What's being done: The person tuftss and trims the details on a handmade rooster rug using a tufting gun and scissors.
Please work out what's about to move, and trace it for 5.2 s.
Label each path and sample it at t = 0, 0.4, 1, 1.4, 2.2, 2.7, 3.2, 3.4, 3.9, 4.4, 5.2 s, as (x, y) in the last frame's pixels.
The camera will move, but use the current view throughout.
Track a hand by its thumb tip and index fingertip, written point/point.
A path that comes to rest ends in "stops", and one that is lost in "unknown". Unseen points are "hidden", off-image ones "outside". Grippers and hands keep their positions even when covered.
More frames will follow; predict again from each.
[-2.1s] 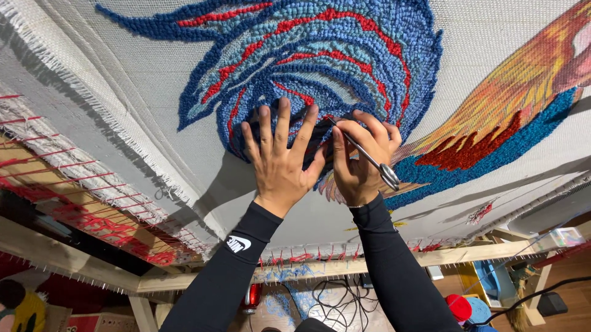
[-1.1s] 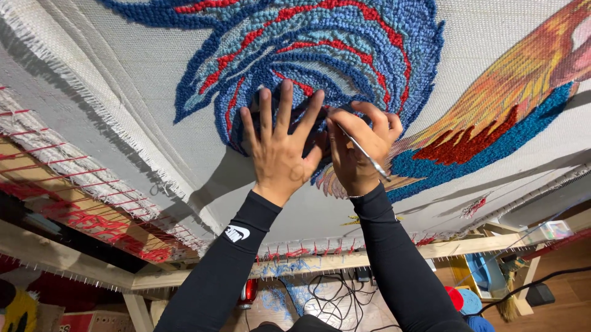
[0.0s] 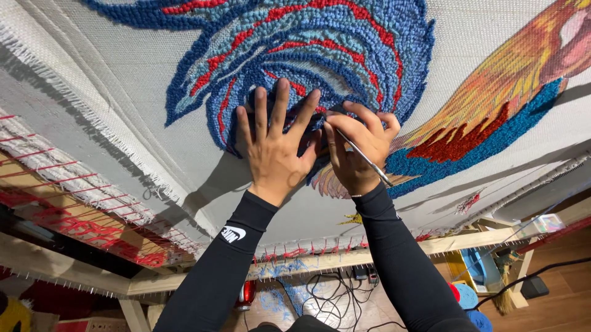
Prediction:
silver metal scissors: (363, 156) (360, 149) (358, 155) (359, 151) (360, 152) (361, 152) (361, 151) (359, 150) (357, 146) stops
left hand: (316, 132)/(318, 93) (317, 134)/(319, 94) (314, 132)/(313, 92) (317, 129)/(319, 96) (317, 114)/(318, 86) (317, 114)/(318, 87) (316, 107)/(318, 89) (314, 104)/(317, 88) (312, 101)/(317, 82) (311, 106)/(316, 82) (308, 113)/(312, 84)
right hand: (326, 123)/(330, 118) (326, 116)/(329, 112) (327, 123)/(330, 118) (325, 116)/(328, 112) (328, 117)/(331, 113) (329, 119)/(332, 114) (324, 117)/(329, 112) stops

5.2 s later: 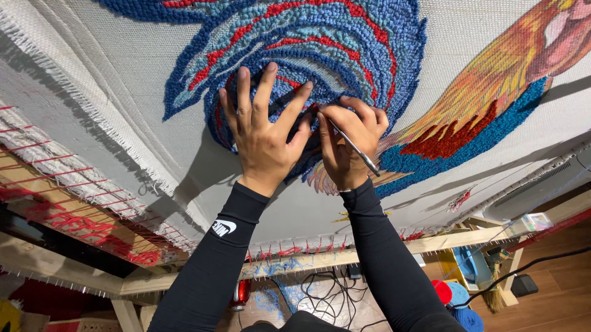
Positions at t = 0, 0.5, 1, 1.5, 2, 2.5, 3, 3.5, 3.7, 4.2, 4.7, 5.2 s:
silver metal scissors: (354, 147) (349, 147) (353, 149) (361, 157) (411, 179) (405, 165) (398, 156) (396, 152) (402, 156) (396, 153) stops
left hand: (305, 115)/(310, 87) (303, 114)/(308, 89) (302, 110)/(305, 88) (304, 115)/(306, 92) (317, 159)/(312, 130) (347, 151)/(353, 120) (347, 147)/(353, 112) (343, 149)/(351, 109) stops
right hand: (320, 115)/(323, 111) (314, 116)/(317, 111) (319, 119)/(322, 118) (323, 126)/(326, 122) (399, 165)/(374, 156) (383, 145)/(387, 134) (370, 130)/(373, 122) (366, 123)/(371, 116) (372, 129)/(375, 121) (365, 121)/(368, 114) stops

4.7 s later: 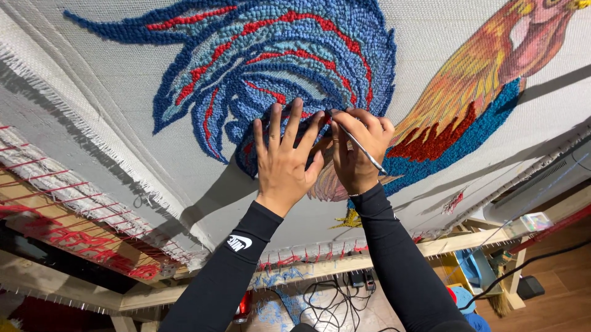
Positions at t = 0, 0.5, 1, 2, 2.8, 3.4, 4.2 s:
silver metal scissors: (361, 148) (360, 148) (371, 156) (369, 151) stops
left hand: (318, 151)/(322, 114) (318, 149)/(322, 114) (321, 154)/(321, 119) (318, 157)/(320, 121) (319, 158)/(321, 122) (319, 158)/(320, 125) (316, 159)/(316, 127)
right hand: (334, 120)/(335, 113) (334, 121)/(336, 115) (346, 133)/(345, 126) (340, 127)/(342, 120) stops

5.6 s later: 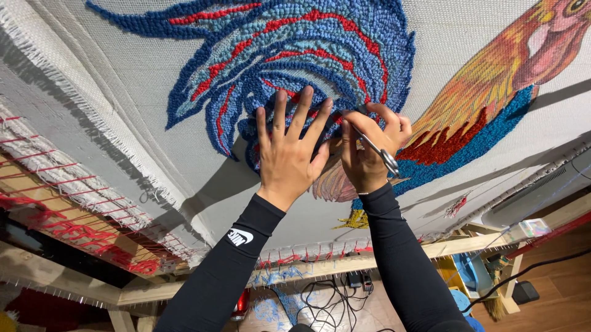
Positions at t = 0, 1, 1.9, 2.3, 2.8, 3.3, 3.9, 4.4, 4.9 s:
silver metal scissors: (373, 147) (375, 146) (370, 149) (371, 143) (369, 145) (387, 167) (436, 160) (438, 149) (432, 155)
left hand: (326, 143)/(330, 102) (321, 140)/(327, 96) (319, 140)/(323, 99) (318, 146)/(322, 102) (318, 147)/(322, 103) (318, 149)/(315, 110) (331, 151)/(331, 118) (365, 138)/(377, 101) (352, 138)/(357, 98)
right hand: (345, 119)/(346, 115) (343, 120)/(344, 116) (337, 119)/(339, 115) (338, 116)/(339, 112) (338, 115)/(340, 111) (352, 137)/(352, 132) (403, 137)/(411, 127) (405, 117)/(408, 109) (400, 124)/(403, 117)

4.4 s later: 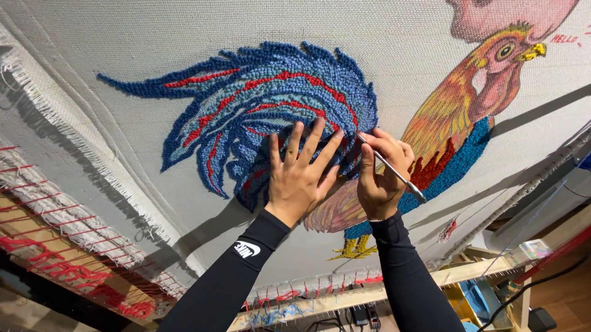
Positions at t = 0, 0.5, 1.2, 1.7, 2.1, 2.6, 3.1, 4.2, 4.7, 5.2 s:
silver metal scissors: (394, 171) (390, 176) (369, 170) (376, 171) (368, 166) (370, 165) (363, 165) (370, 164) stops
left hand: (337, 165)/(341, 134) (326, 165)/(324, 133) (322, 171)/(321, 139) (322, 171)/(326, 134) (322, 166)/(325, 132) (319, 160)/(323, 123) stops
right hand: (364, 146)/(366, 139) (361, 152)/(363, 146) (343, 147)/(344, 142) (346, 147)/(347, 141) (340, 140)/(343, 135) (340, 142)/(342, 138) (335, 135)/(337, 133) (339, 140)/(341, 137) stops

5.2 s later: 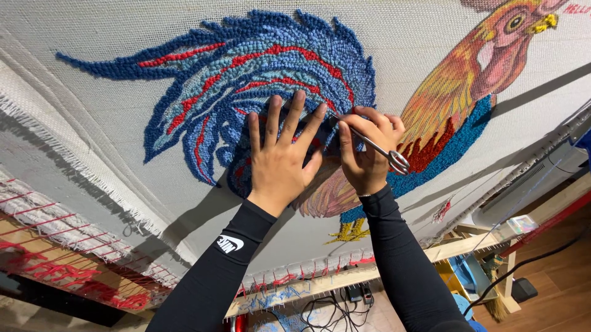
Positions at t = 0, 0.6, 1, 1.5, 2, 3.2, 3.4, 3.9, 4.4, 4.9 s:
silver metal scissors: (377, 148) (380, 149) (371, 145) (381, 150) (374, 147) (407, 161) (399, 164) (404, 168) (410, 168) (405, 146)
left hand: (318, 150)/(325, 107) (319, 149)/(325, 107) (319, 151)/(325, 106) (319, 150)/(325, 108) (321, 151)/(328, 114) (317, 159)/(324, 132) (316, 159)/(323, 132) (311, 155)/(314, 125) (315, 146)/(312, 108) (323, 139)/(313, 94)
right hand: (341, 124)/(343, 121) (343, 124)/(345, 121) (339, 120)/(341, 116) (343, 125)/(346, 123) (339, 121)/(341, 118) (377, 137)/(374, 130) (368, 139)/(367, 134) (374, 144)/(377, 136) (376, 141)/(386, 132) (363, 136)/(373, 117)

